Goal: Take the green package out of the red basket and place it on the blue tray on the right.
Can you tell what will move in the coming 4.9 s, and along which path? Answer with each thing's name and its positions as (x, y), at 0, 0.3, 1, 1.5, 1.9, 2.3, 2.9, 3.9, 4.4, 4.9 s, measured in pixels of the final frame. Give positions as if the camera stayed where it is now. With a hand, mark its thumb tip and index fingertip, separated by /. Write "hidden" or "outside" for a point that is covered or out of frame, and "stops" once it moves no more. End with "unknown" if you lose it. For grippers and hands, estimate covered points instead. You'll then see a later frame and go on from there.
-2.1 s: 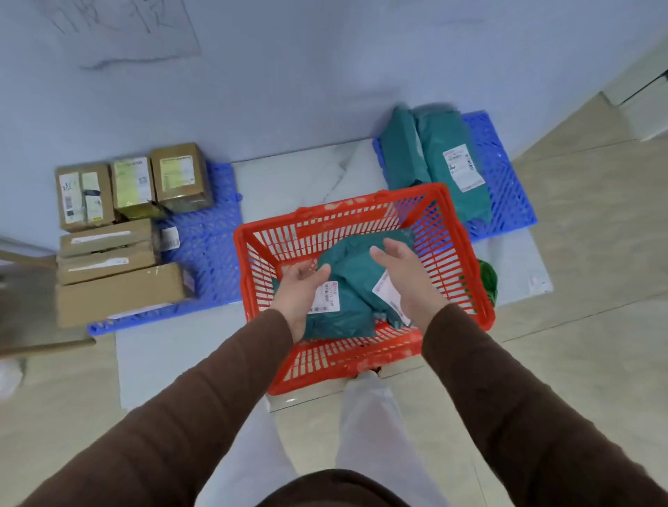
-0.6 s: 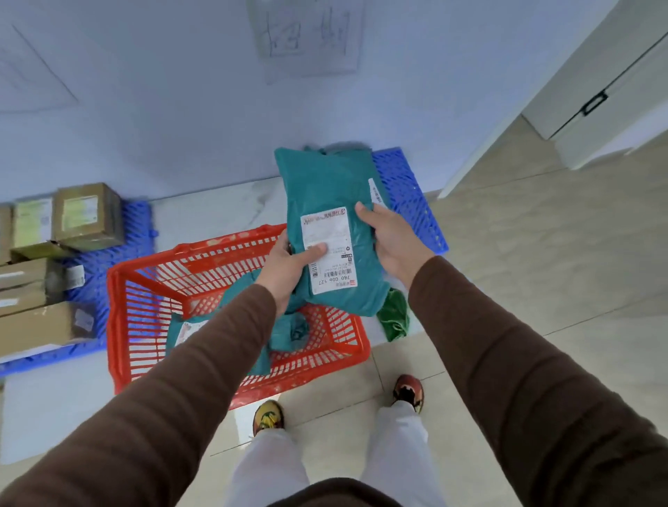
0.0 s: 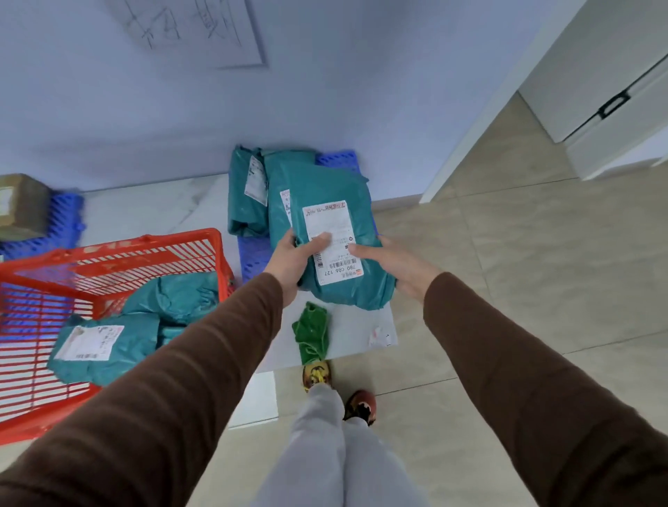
green package with white label: (336, 238) (356, 211) (339, 192) (342, 188) (355, 176) stops
green package with white label: (102, 347) (102, 347) (102, 347) (102, 347) (102, 347) (102, 347) (102, 347) (98, 340) (112, 277) (269, 202)
left hand: (331, 240)/(325, 231) (350, 218)/(339, 214) (334, 199)/(321, 196) (329, 201)/(317, 201) (284, 218)/(272, 217) (157, 293)/(147, 292) (53, 347)/(61, 359) (60, 335)/(75, 337) (69, 274)/(83, 270) (252, 196)/(255, 196)
right hand: (345, 250)/(344, 242) (363, 215)/(363, 212) (356, 193)/(356, 185) (355, 178)/(363, 174) (298, 196)/(306, 190) (179, 281)/(187, 272) (98, 312)/(118, 298) (77, 313)/(95, 306) (106, 253)/(118, 247) (280, 186)/(287, 188)

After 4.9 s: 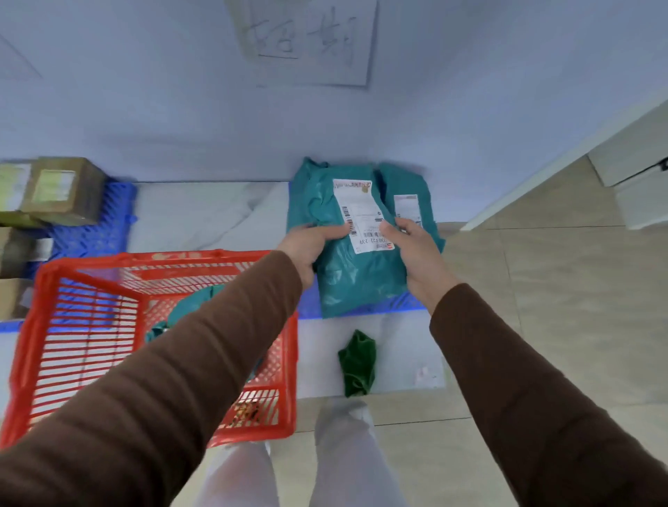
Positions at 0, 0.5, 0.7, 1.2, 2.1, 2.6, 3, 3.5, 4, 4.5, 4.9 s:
green package with white label: (357, 235) (391, 202) (389, 200) (391, 201) (397, 199) stops
green package with white label: (196, 304) (196, 304) (196, 304) (196, 304) (196, 304) (239, 309) (227, 304) (200, 258) (273, 240) (345, 211) (341, 199)
left hand: (352, 234)/(351, 231) (385, 212)/(366, 195) (382, 211)/(363, 193) (376, 209)/(355, 195) (179, 302)/(171, 295) (206, 323)/(200, 291) (205, 347)/(202, 289) (152, 271)/(164, 277) (238, 226)/(259, 236) (356, 222)/(330, 205) (344, 216)/(321, 196)
right hand: (378, 224)/(379, 225) (413, 205)/(423, 193) (408, 204)/(419, 191) (405, 202)/(416, 196) (209, 303)/(236, 294) (239, 301)/(277, 308) (233, 299)/(236, 299) (196, 228)/(200, 223) (264, 243)/(278, 241) (366, 217)/(369, 213) (367, 215)/(376, 204)

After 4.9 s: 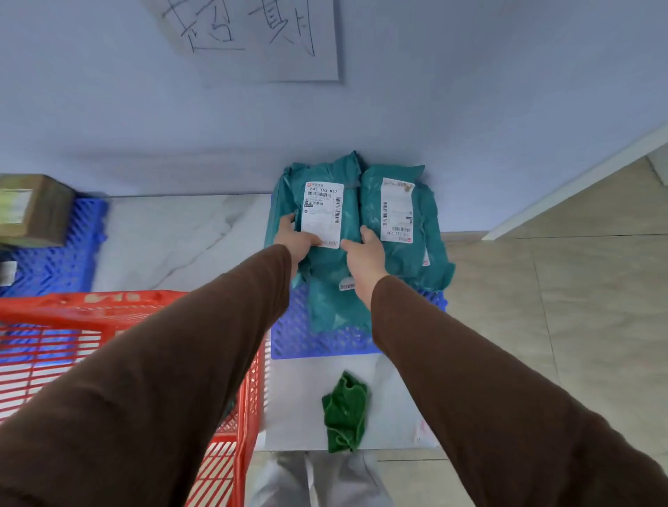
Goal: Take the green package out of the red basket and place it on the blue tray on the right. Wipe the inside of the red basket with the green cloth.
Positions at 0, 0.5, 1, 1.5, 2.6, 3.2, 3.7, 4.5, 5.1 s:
narrow green package with marked label: (205, 396) (205, 396) (205, 396) (189, 392) (198, 326) (359, 354) (342, 325) (352, 333) (352, 333)
left hand: (321, 243)/(297, 217) (314, 244)/(280, 229) (109, 360)/(117, 333) (99, 410)/(103, 366) (81, 403)/(43, 376) (343, 387)/(335, 366) (322, 346)/(314, 328) (332, 370)/(308, 359) (335, 418)/(321, 393)
right hand: (347, 243)/(363, 228) (335, 245)/(350, 225) (148, 355)/(166, 335) (152, 416)/(190, 412) (230, 401)/(279, 374) (423, 376)/(430, 364) (389, 340)/(398, 329) (401, 353)/(412, 332) (360, 426)/(367, 405)

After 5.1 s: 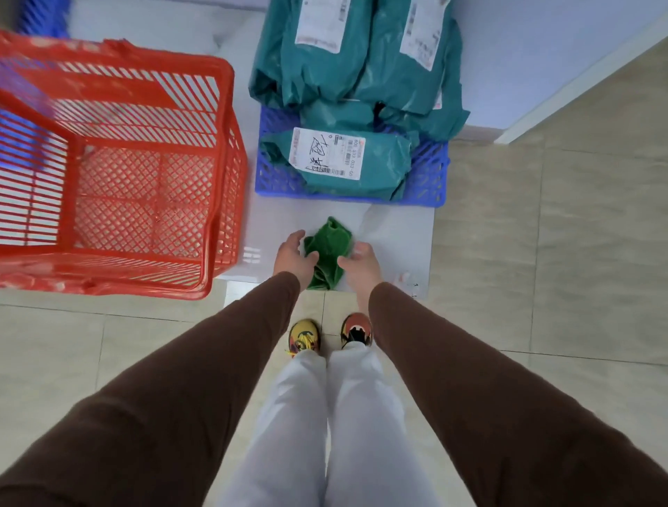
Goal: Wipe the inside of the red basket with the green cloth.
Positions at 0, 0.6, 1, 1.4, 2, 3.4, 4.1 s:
green cloth: (328, 252) (345, 236) (167, 171) outside (67, 57) (29, 63) (161, 121)
red plastic basket: (110, 172) (110, 172) (110, 172) (110, 172) (110, 172) (146, 194) (147, 195)
left hand: (315, 253)/(304, 233) (331, 237)/(343, 230) (170, 199)/(144, 167) outside outside outside outside
right hand: (339, 262)/(348, 249) (352, 232)/(350, 213) (178, 164)/(156, 118) outside (34, 52)/(61, 15) (25, 68)/(26, 42) (147, 129)/(174, 123)

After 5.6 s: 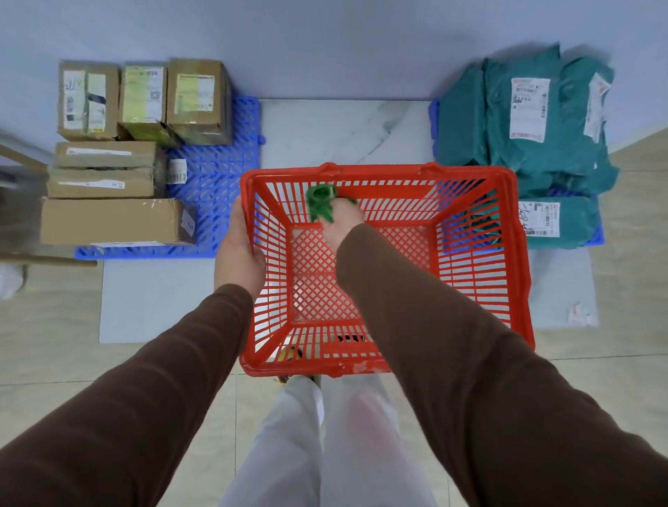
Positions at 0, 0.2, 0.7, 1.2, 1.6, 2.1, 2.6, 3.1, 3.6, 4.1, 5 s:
green cloth: (323, 202) (412, 202) (379, 294) (321, 359) (380, 352) (412, 354) (426, 324) (348, 344) (336, 341) (418, 243) (297, 239)
left hand: (274, 228)/(246, 195) (276, 228)/(248, 194) (272, 298)/(237, 240) (271, 324)/(254, 282) (277, 318)/(256, 280) (280, 318)/(258, 280) (278, 314)/(255, 278) (276, 314)/(253, 277) (277, 317)/(254, 279) (271, 281)/(238, 237) (266, 237)/(232, 201)
right hand: (324, 221)/(326, 214) (414, 205)/(419, 204) (380, 291)/(368, 273) (350, 373)/(323, 337) (402, 366)/(382, 337) (433, 362)/(409, 329) (440, 333)/(429, 309) (363, 344)/(348, 341) (353, 337)/(328, 331) (421, 254)/(422, 235) (301, 273)/(290, 240)

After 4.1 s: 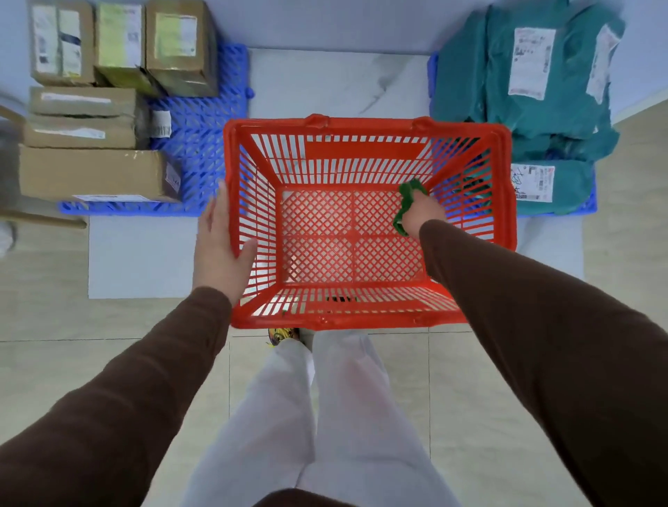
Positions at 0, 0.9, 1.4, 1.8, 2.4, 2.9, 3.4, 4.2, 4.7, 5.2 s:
green cloth: (407, 204) (285, 198) (401, 233) (311, 207) (367, 236) (403, 258) (368, 192) (305, 263) (407, 224) (333, 249)
left hand: (254, 232)/(218, 185) (248, 188)/(213, 148) (245, 192)/(215, 147) (248, 192)/(216, 148) (248, 192)/(217, 146) (248, 191)/(217, 146) (247, 193)/(215, 148) (249, 190)/(214, 149) (248, 191)/(215, 149) (252, 199)/(221, 152)
right hand: (410, 215)/(412, 196) (289, 233)/(278, 200) (413, 247)/(395, 237) (318, 239)/(307, 208) (371, 261)/(360, 229) (405, 265)/(405, 250) (349, 211)/(374, 195) (334, 278)/(303, 271) (401, 242)/(400, 214) (334, 253)/(324, 237)

